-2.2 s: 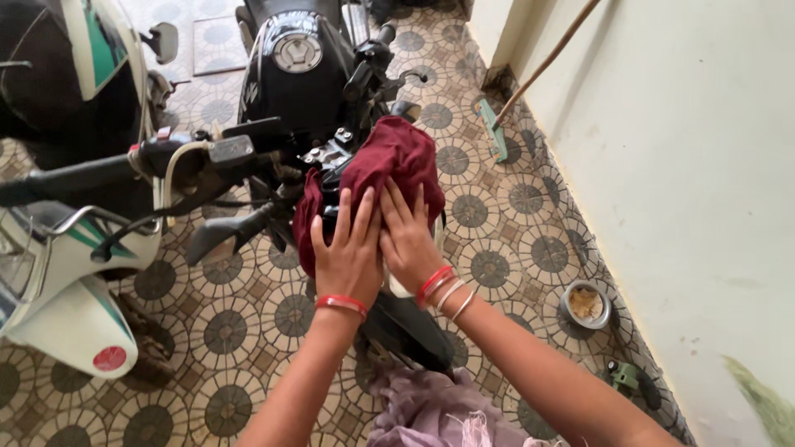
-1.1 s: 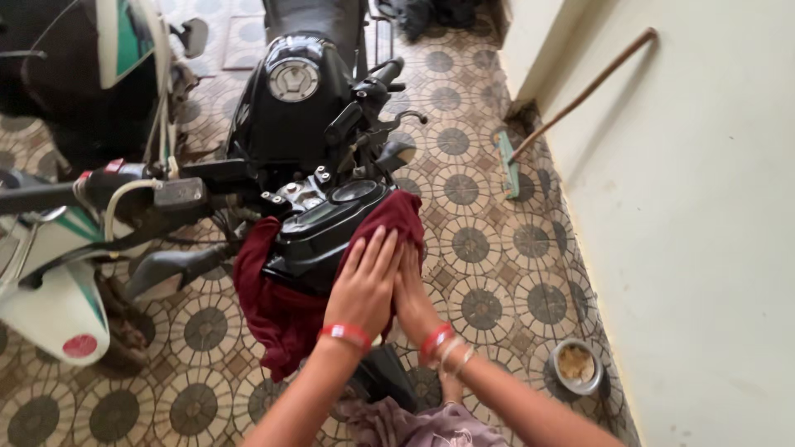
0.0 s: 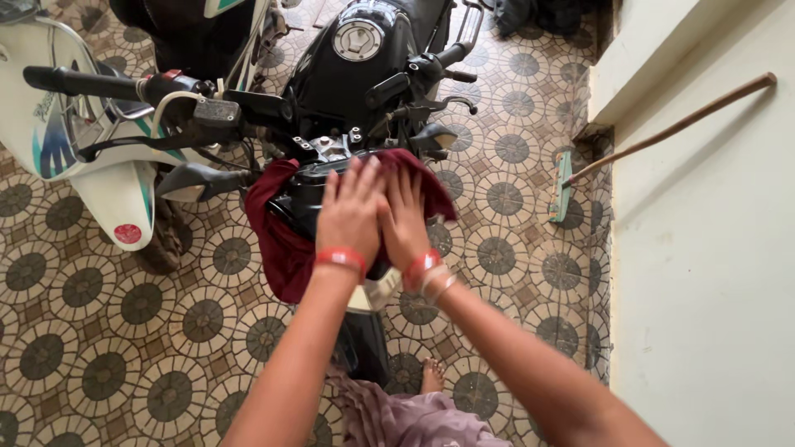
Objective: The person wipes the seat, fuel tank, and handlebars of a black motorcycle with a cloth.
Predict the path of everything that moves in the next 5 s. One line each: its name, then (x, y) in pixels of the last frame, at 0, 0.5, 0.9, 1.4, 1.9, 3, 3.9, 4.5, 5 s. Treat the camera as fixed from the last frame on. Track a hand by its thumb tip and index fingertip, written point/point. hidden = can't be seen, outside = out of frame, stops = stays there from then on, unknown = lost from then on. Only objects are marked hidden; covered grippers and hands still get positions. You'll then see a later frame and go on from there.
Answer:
maroon cloth: (350, 217) (352, 187) (334, 195) (349, 180) (402, 162) (391, 69) (339, 64) (337, 36) (361, 50)
left hand: (373, 205)/(379, 170) (332, 211)/(342, 182) (268, 205)/(253, 207) (297, 140)/(296, 131) (373, 124)/(340, 90) (354, 35)/(372, 12) (331, 24)/(317, 17) (351, 41)/(327, 10) outside
right hand: (384, 202)/(396, 162) (356, 198)/(379, 161) (347, 186)/(372, 154) (359, 176)/(381, 145) (377, 177)/(374, 139) (428, 73)/(431, 30) (329, 3)/(326, 4) (350, 22)/outside outside/(344, 9)

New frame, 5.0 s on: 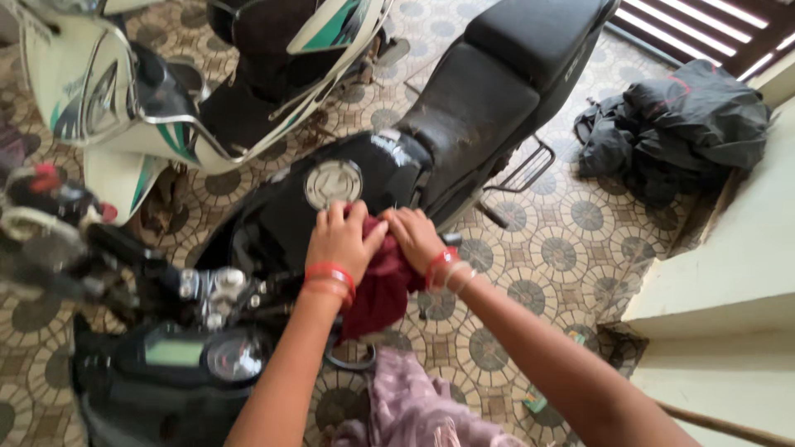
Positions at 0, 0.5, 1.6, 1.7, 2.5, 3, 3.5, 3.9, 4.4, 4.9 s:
maroon cloth: (383, 276) (376, 240) (384, 229) (366, 245) (272, 275) (288, 271) (269, 277) (255, 267) (240, 279) (247, 354)
left hand: (383, 228)/(364, 213) (376, 256)/(372, 216) (374, 220)/(382, 198) (358, 231)/(361, 214) (260, 288)/(236, 245) (297, 287)/(284, 259) (239, 273)/(221, 240) (261, 298)/(243, 264) (223, 288)/(190, 257) (231, 378)/(184, 352)
right hand: (391, 220)/(382, 220) (394, 233)/(378, 202) (394, 230)/(384, 211) (371, 239)/(358, 221) (292, 261)/(272, 249) (331, 289)/(312, 276) (266, 268)/(246, 249) (287, 280)/(266, 270) (250, 277)/(215, 252) (292, 329)/(233, 324)

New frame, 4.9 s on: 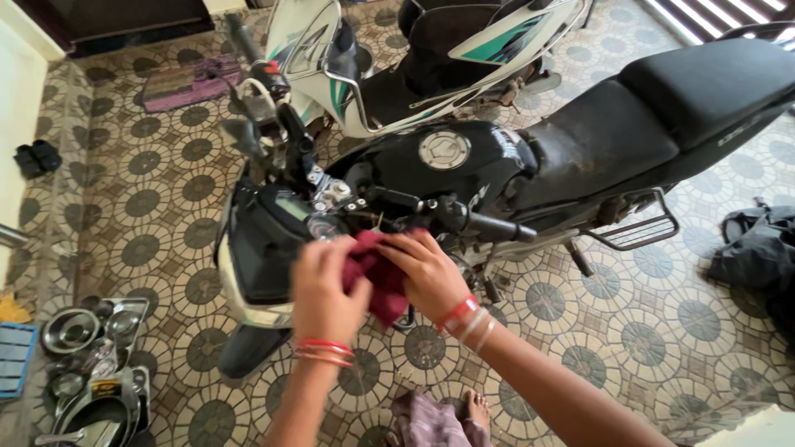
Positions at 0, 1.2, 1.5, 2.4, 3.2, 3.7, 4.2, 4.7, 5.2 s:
maroon cloth: (378, 273) (301, 259) (296, 252) (267, 250) (261, 251) (274, 264) (290, 257) (299, 253) (347, 250)
left hand: (360, 281)/(350, 242) (288, 203)/(286, 199) (298, 254)/(294, 233) (249, 228)/(246, 210) (251, 216)/(253, 201) (267, 283)/(267, 256) (302, 210)/(295, 211) (302, 230)/(301, 204) (356, 235)/(359, 206)
right hand: (412, 279)/(381, 247) (296, 225)/(297, 199) (315, 273)/(307, 230) (255, 244)/(254, 207) (252, 232)/(263, 199) (273, 301)/(279, 261) (299, 229)/(307, 211) (322, 237)/(311, 211) (350, 223)/(356, 201)

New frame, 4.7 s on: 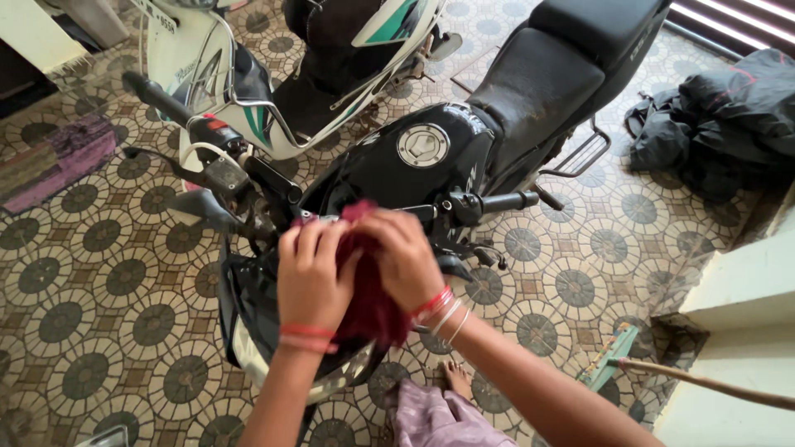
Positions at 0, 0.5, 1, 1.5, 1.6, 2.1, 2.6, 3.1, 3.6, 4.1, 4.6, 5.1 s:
maroon cloth: (365, 276) (394, 252) (393, 229) (400, 234) (397, 235) (396, 248) (344, 248) (212, 234) (207, 243) (267, 262) (300, 255) (299, 246)
left hand: (355, 249)/(346, 221) (391, 233)/(380, 202) (396, 237)/(382, 202) (398, 229)/(385, 200) (405, 248)/(396, 213) (390, 209)/(377, 208) (329, 258)/(316, 221) (200, 223)/(176, 194) (216, 264)/(202, 232) (271, 278)/(256, 246) (319, 231)/(319, 209) (308, 217)/(315, 199)
right hand: (380, 249)/(364, 225) (395, 223)/(391, 196) (410, 249)/(401, 209) (409, 229)/(406, 193) (421, 263)/(414, 221) (400, 206)/(394, 194) (360, 247)/(336, 213) (221, 223)/(187, 183) (246, 257)/(210, 218) (319, 251)/(267, 222) (338, 253)/(342, 224) (333, 292)/(327, 225)

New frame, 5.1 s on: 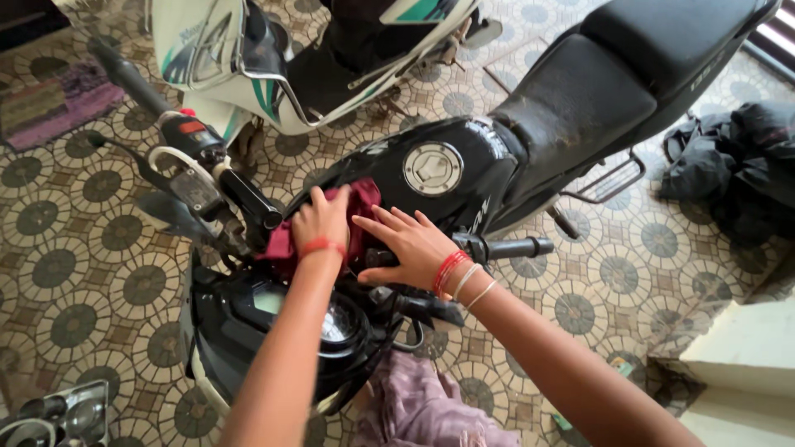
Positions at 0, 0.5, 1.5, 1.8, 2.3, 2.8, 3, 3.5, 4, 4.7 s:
maroon cloth: (323, 233) (320, 240) (288, 284) (322, 332) (343, 339) (400, 316) (420, 312) (430, 310) (430, 313) (436, 324)
left hand: (335, 205)/(341, 187) (342, 218)/(352, 205) (333, 270)/(332, 266) (372, 321)/(374, 299) (385, 349)/(385, 339) (437, 304)/(431, 286) (456, 319)/(456, 300) (452, 304)/(454, 276) (458, 325)/(461, 308) (453, 330)/(459, 312)
right hand: (362, 283)/(358, 215) (368, 284)/(384, 238) (383, 269)/(404, 235) (383, 270)/(406, 236) (383, 262)/(410, 232) (381, 256)/(406, 223) (386, 257)/(409, 225) (386, 257)/(412, 223) (386, 261)/(414, 230) (390, 264)/(417, 233)

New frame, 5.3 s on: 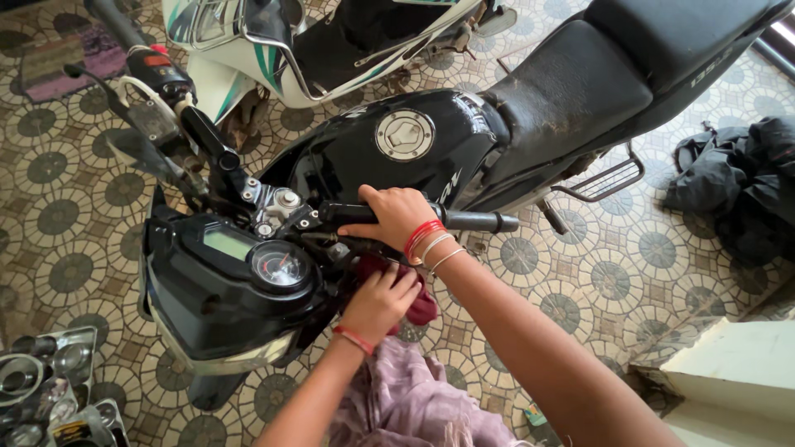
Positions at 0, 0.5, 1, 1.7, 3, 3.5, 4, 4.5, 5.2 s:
maroon cloth: (391, 292) (375, 303) (308, 260) (314, 272) (358, 269) (355, 268) (366, 255) (360, 269) (252, 240)
left hand: (402, 295)/(411, 280) (343, 287)/(363, 279) (303, 226)/(312, 198) (312, 222)/(321, 211) (368, 204)/(390, 178) (363, 190)/(372, 159) (363, 197)/(397, 179) (388, 216)/(419, 205) (183, 177)/(192, 127)
right hand: (339, 232)/(372, 204) (349, 227)/(362, 204) (344, 226)/(349, 208) (340, 221)/(326, 211) (373, 249)/(376, 234) (385, 244)/(385, 232) (400, 236)/(397, 233) (387, 244)/(400, 258) (290, 252)/(316, 253)

